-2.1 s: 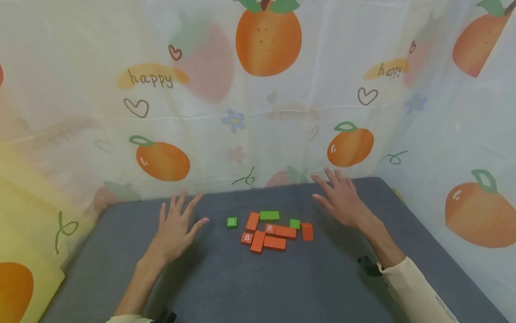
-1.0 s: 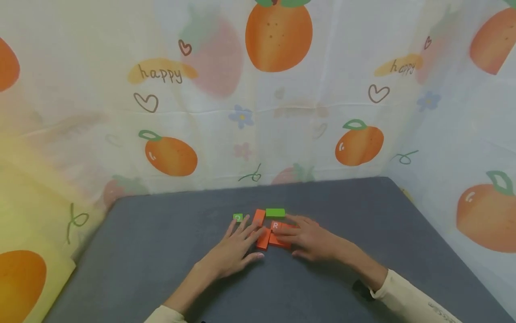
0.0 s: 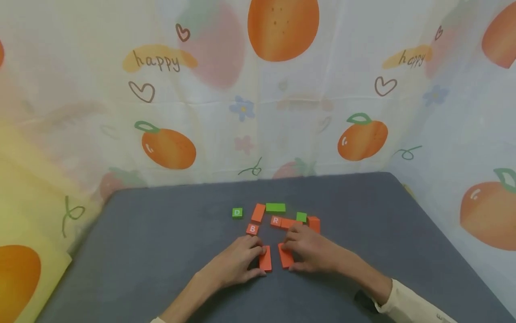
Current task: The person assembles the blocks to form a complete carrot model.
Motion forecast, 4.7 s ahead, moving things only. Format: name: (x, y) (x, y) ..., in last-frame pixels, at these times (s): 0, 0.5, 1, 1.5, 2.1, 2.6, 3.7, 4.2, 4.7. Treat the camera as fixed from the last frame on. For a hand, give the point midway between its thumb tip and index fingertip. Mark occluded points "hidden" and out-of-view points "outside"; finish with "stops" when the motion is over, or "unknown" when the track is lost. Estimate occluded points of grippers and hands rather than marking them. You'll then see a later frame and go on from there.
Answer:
left hand: (261, 262) (264, 266) (269, 257) (274, 255) (274, 251) (272, 258) stops
right hand: (279, 258) (274, 265) (270, 262) (270, 264) (272, 265) (273, 266) (286, 227) (286, 228) (281, 234)

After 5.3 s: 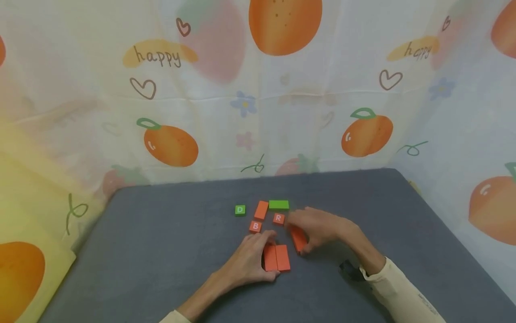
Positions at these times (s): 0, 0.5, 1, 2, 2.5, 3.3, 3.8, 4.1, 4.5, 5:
orange rectangular block: (299, 240) (294, 256) (295, 255) (289, 252) (287, 252) (296, 243) stops
left hand: (274, 252) (274, 254) (276, 254) (274, 259) (273, 259) (260, 242) (256, 238) (254, 233) stops
right hand: (288, 241) (279, 257) (279, 256) (274, 252) (273, 254) (291, 235) (283, 260) (286, 271) (288, 275) (289, 277)

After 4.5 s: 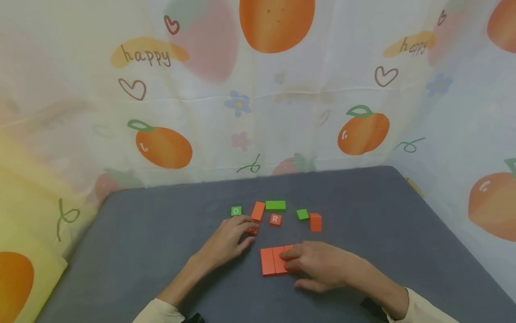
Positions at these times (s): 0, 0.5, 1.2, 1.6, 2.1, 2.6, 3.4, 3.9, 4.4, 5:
orange letter B block: (252, 229) (252, 232) (267, 266) (276, 284) stops
left hand: (253, 232) (251, 233) (264, 267) (272, 288) (271, 288) (271, 287) (272, 287) (272, 286) (272, 288) (270, 279)

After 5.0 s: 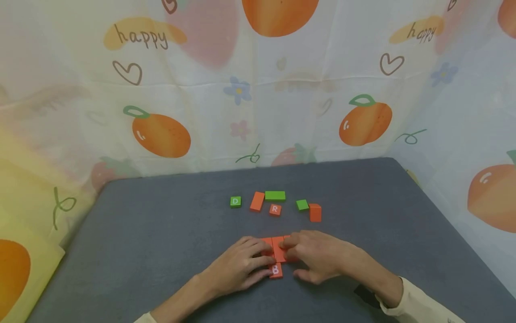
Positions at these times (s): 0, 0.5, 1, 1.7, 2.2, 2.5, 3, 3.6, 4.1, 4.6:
orange letter R block: (275, 210) (275, 210) (275, 210) (274, 210) (277, 212) (279, 213) (285, 229) (289, 270) stops
right hand: (287, 268) (287, 267) (281, 258) (268, 212) (269, 214) (272, 215) (279, 231) (283, 272) stops

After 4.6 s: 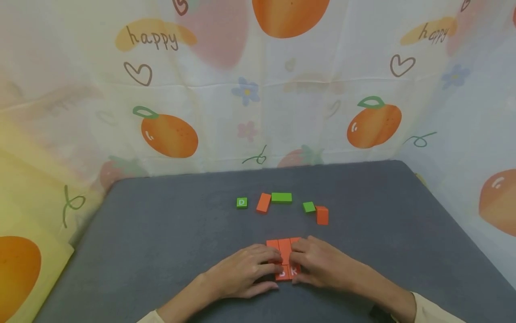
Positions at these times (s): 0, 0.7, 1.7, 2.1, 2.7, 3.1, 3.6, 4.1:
orange rectangular block: (264, 203) (264, 203) (263, 204) (263, 206) (274, 213) (290, 254) (290, 292) (289, 289)
right hand: (288, 275) (285, 266) (261, 207) (256, 205) (270, 214) (283, 254) (284, 293) (286, 292)

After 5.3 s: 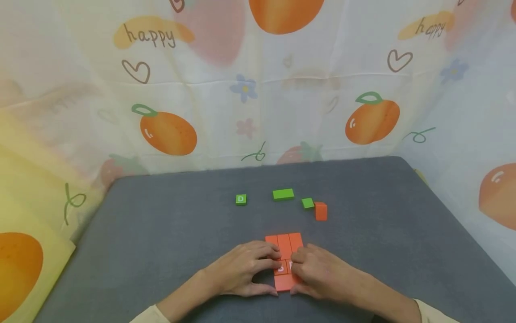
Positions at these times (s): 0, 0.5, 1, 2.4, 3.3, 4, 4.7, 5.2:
orange triangular block: (321, 211) (321, 211) (321, 210) (324, 222) (297, 298) (287, 298) stops
right hand: (290, 285) (289, 283) (307, 213) (314, 224) (291, 305) (285, 300) (295, 294) (298, 288)

